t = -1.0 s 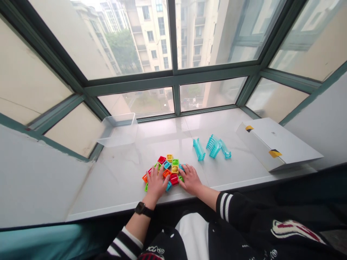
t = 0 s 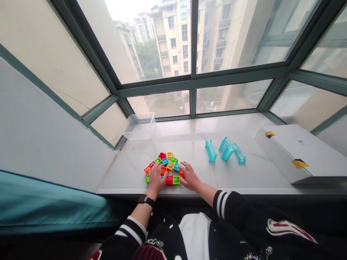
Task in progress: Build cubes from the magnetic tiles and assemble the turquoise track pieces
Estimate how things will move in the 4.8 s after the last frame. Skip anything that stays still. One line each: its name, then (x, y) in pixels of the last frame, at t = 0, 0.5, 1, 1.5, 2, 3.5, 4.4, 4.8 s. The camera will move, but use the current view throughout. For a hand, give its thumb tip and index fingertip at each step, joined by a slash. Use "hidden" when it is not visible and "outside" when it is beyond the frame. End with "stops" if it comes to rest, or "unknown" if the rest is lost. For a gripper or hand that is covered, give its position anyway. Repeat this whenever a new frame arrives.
pile of colorful square tiles: (165, 169) (161, 169) (152, 169) (148, 169) stops
stack of straight turquoise tracks: (210, 151) (210, 151) (210, 151) (210, 151) (210, 151) (208, 151) (191, 168) (195, 169)
left hand: (167, 173)/(165, 165) (183, 174)/(182, 168) (171, 172)/(171, 168) (174, 174)/(174, 167) (188, 180)/(188, 174) (188, 181)/(189, 175) (190, 182)/(188, 170) (191, 182)/(188, 171)
right hand: (181, 177)/(178, 168) (208, 183)/(206, 174) (207, 185)/(204, 176) (207, 185)/(204, 177) (210, 175)/(208, 166) (209, 155)/(214, 142) (194, 171)/(198, 157) (200, 171)/(207, 160)

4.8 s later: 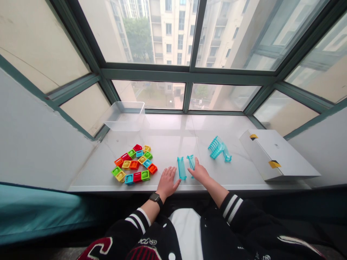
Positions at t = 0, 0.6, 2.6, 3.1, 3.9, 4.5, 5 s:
bunch of curved turquoise tracks: (216, 147) (216, 147) (217, 147) (187, 154) (188, 164) (186, 163) (184, 162)
left hand: (180, 179)/(178, 168) (180, 179)/(178, 169) (215, 143)/(207, 143) (186, 156)/(179, 152) (185, 174)/(180, 160) (184, 171)/(180, 160) (176, 169)/(175, 159)
right hand: (189, 168)/(197, 157) (193, 165)/(199, 158) (215, 144)/(214, 143) (183, 157)/(184, 154) (191, 165)/(194, 158) (192, 166)/(193, 160) (190, 164)/(193, 162)

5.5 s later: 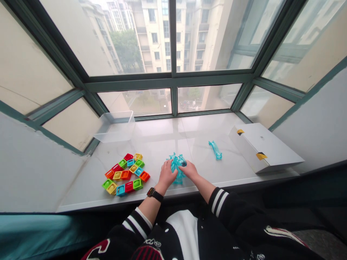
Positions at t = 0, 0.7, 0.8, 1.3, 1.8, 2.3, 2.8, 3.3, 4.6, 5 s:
bunch of curved turquoise tracks: (177, 163) (179, 169) (179, 168) (178, 169) (179, 168) (181, 169) (181, 169) (179, 169) (175, 165) (176, 163)
long curved turquoise track piece: (216, 150) (216, 150) (216, 150) (216, 150) (216, 150) (214, 147) (196, 152) (183, 170) hidden hidden
left hand: (175, 170)/(173, 159) (176, 169)/(175, 167) (176, 169)/(174, 163) (176, 170)/(174, 160) (178, 172)/(181, 164) (173, 174)/(177, 163) (171, 175)/(170, 163) (171, 172)/(168, 162) (165, 167)/(169, 156) (167, 167)/(171, 157)
right hand: (180, 167)/(182, 166) (191, 165)/(192, 169) (190, 165)/(191, 169) (186, 160)/(187, 163) (186, 162)/(185, 158) (212, 153)/(217, 148) (199, 160)/(200, 154) (188, 179)/(187, 171) (183, 170)/(179, 165) (181, 169)/(181, 163)

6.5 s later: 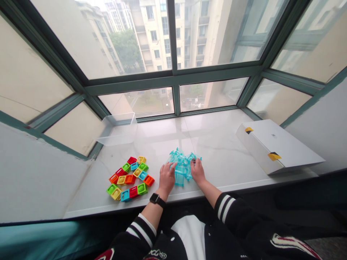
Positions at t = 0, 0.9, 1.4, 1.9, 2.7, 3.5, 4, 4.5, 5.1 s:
bunch of curved turquoise tracks: (181, 165) (179, 166) (172, 168) (168, 170) stops
left hand: (172, 171)/(177, 164) (182, 176)/(178, 164) (174, 181)/(173, 168) (175, 188)/(168, 174) (168, 186)/(167, 174) (164, 186)/(163, 177) (163, 185)/(161, 176) stops
right hand: (192, 161)/(191, 161) (187, 161)/(188, 155) (179, 168)/(181, 161) (175, 158)/(174, 155) (178, 162)/(178, 157) (203, 184)/(200, 178) stops

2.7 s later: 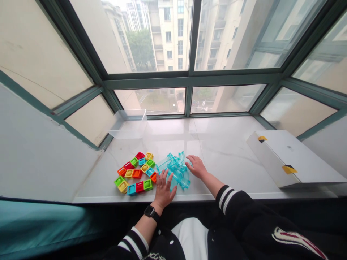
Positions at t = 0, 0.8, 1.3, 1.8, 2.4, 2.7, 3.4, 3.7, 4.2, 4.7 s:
bunch of curved turquoise tracks: (174, 170) (176, 171) (176, 171) (176, 171) (176, 171) (176, 171) (176, 171) (177, 171) (183, 171) (187, 171)
left hand: (174, 185)/(174, 174) (169, 184)/(169, 176) (169, 183)/(167, 175) (168, 183)/(168, 174) (167, 183)/(167, 175) (168, 179)/(168, 171) (176, 168)/(173, 162) (176, 168)/(174, 162) (184, 169)/(183, 162) (187, 169)/(186, 161)
right hand: (186, 163)/(185, 158) (209, 188)/(207, 181) (209, 187)/(206, 182) (209, 187)/(206, 181) (209, 187)/(206, 182) (209, 186)/(207, 179) (181, 181)/(181, 167) (181, 182)/(182, 168) (191, 180)/(191, 169) (195, 179)/(194, 168)

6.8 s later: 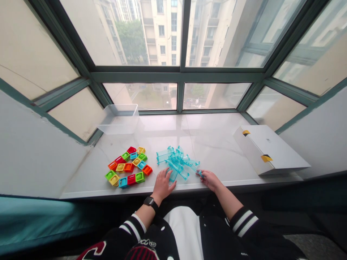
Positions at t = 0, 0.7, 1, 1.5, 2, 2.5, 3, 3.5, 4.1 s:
curved turquoise track piece: (197, 171) (201, 165) (196, 169) (201, 158) (213, 154) (209, 151) stops
right hand: (201, 174)/(197, 171) (202, 170)/(200, 163) (198, 172)/(196, 167) (205, 165)/(205, 160) (212, 163)/(214, 157) (210, 159)/(211, 154) stops

